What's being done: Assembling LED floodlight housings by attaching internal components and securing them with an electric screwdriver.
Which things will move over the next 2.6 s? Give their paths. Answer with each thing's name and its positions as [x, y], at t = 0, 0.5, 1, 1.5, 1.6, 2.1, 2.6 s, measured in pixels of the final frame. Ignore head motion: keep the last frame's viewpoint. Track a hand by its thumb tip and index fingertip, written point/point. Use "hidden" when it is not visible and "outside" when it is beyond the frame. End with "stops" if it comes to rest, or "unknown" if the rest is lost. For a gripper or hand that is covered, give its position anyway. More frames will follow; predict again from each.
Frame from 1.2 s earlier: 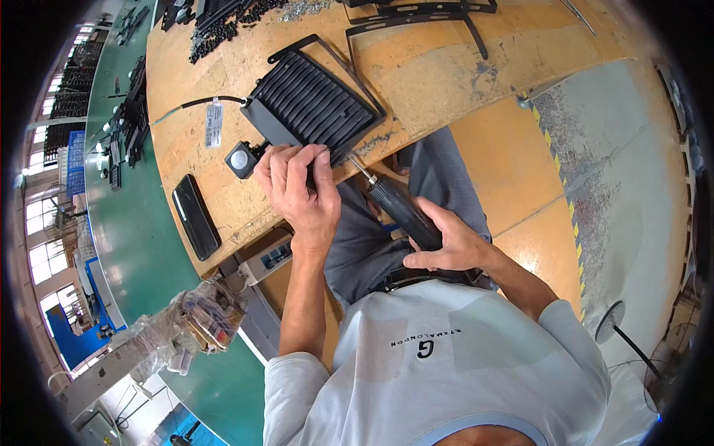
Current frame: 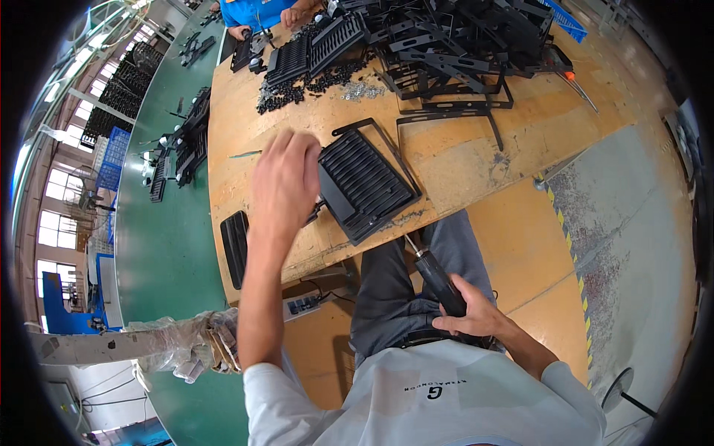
black electric screwdriver: [440, 283] [443, 281] [445, 283] [492, 273] [478, 280] [434, 299] [444, 308]
small black screw: hidden hidden hidden [316, 74] [327, 101] [383, 242] [392, 248]
left hand: [307, 147]/[308, 143] [307, 110]/[312, 113] [294, 95]/[294, 93] [315, 92]/[315, 77] [346, 153]/[348, 136] [373, 243]/[380, 234] [389, 250]/[394, 242]
right hand: [434, 325]/[433, 288] [439, 321]/[437, 280] [442, 324]/[444, 286] [482, 317]/[479, 266] [464, 330]/[465, 275] [433, 348]/[431, 290] [450, 354]/[421, 309]

